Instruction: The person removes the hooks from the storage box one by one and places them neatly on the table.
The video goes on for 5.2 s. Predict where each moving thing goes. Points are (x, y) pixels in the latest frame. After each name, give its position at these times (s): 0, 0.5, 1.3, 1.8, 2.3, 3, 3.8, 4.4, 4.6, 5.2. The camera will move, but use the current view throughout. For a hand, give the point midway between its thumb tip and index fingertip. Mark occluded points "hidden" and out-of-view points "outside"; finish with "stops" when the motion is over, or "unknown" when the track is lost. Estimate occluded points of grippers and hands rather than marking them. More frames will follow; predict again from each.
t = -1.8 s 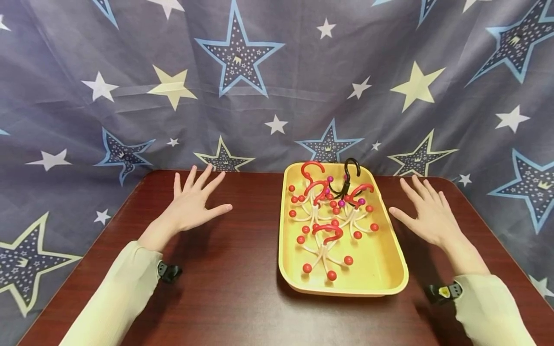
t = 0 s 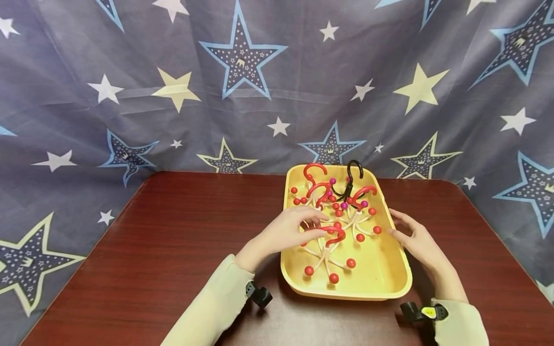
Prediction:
white multi-prong hook with red top and red ball tips: (325, 251) (324, 249) (307, 226) (273, 198) (259, 187) (259, 190) stops
left hand: (321, 227) (323, 226) (298, 196) (262, 169) (248, 159) (248, 165) (251, 167) (282, 165) (296, 174) (314, 187)

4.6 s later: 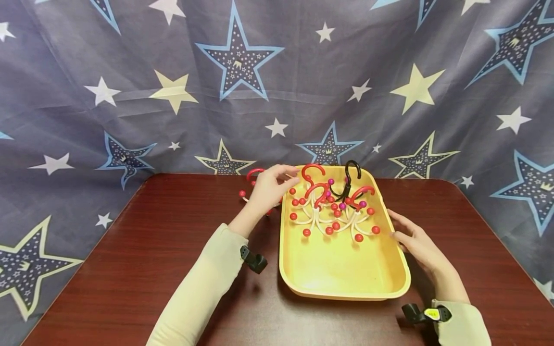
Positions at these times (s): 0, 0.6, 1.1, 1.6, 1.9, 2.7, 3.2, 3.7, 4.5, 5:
white multi-prong hook with red top and red ball tips: (315, 212) (316, 213) (317, 213) (311, 205) (297, 201) (251, 196) (230, 192) (224, 190) (229, 193) (228, 193)
left hand: (293, 175) (312, 188) (311, 187) (301, 177) (288, 171) (237, 167) (213, 163) (207, 163) (213, 169) (222, 163)

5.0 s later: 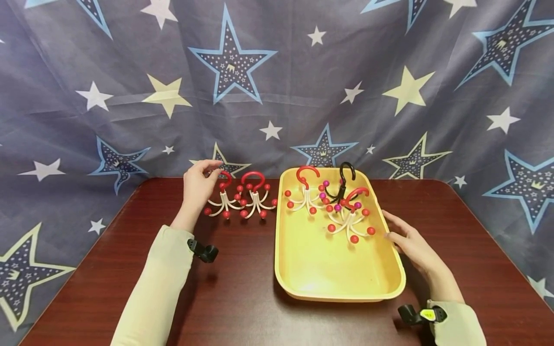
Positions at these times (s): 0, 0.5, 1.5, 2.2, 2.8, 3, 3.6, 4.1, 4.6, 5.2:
white multi-prong hook with red top and red ball tips: (350, 218) (350, 218) (350, 218) (351, 218) (351, 216) (346, 214) (306, 208) (271, 204) (253, 210) (242, 220)
left hand: (216, 166) (249, 163) (339, 191) (350, 194) (349, 188) (341, 186) (295, 175) (258, 175) (237, 181) (225, 193)

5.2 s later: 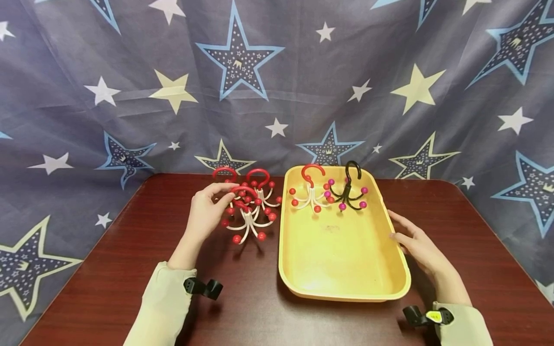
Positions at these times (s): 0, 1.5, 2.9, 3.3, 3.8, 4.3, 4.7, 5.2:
white multi-prong hook with red top and red ball tips: (312, 192) (312, 192) (311, 193) (314, 190) (303, 179) (282, 171) (258, 168) (224, 174)
left hand: (231, 190) (282, 173) (304, 168) (305, 163) (291, 149) (268, 138) (240, 130) (202, 134)

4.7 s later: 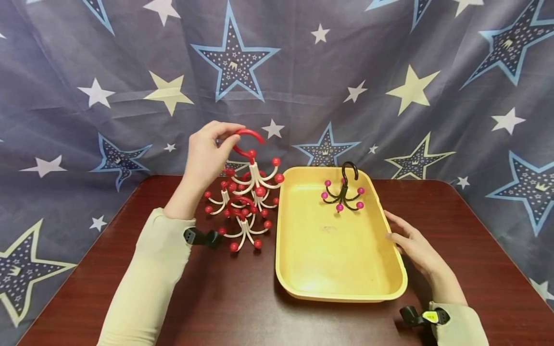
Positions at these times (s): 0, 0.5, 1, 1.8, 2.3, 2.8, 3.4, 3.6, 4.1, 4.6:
white multi-prong hook with red top and red ball tips: (254, 169) (220, 176) (201, 194) (197, 212) (199, 216) stops
left hand: (236, 131) (198, 136) (177, 159) (175, 185) (179, 191) (187, 188) (228, 168) (247, 164) (288, 161) (325, 165)

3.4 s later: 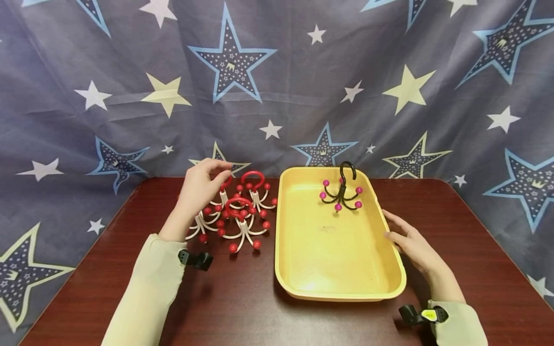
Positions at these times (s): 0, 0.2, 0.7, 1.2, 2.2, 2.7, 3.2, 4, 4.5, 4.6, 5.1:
black multi-prong hook with magenta ball tips: (342, 189) (342, 189) (342, 189) (342, 189) (343, 190) (343, 194) (344, 195) (330, 193) (313, 202) (308, 204) (280, 214)
left hand: (226, 169) (245, 165) (286, 161) (323, 165) (345, 168) (345, 171) (345, 170) (330, 162) (311, 169) (306, 171) (277, 181)

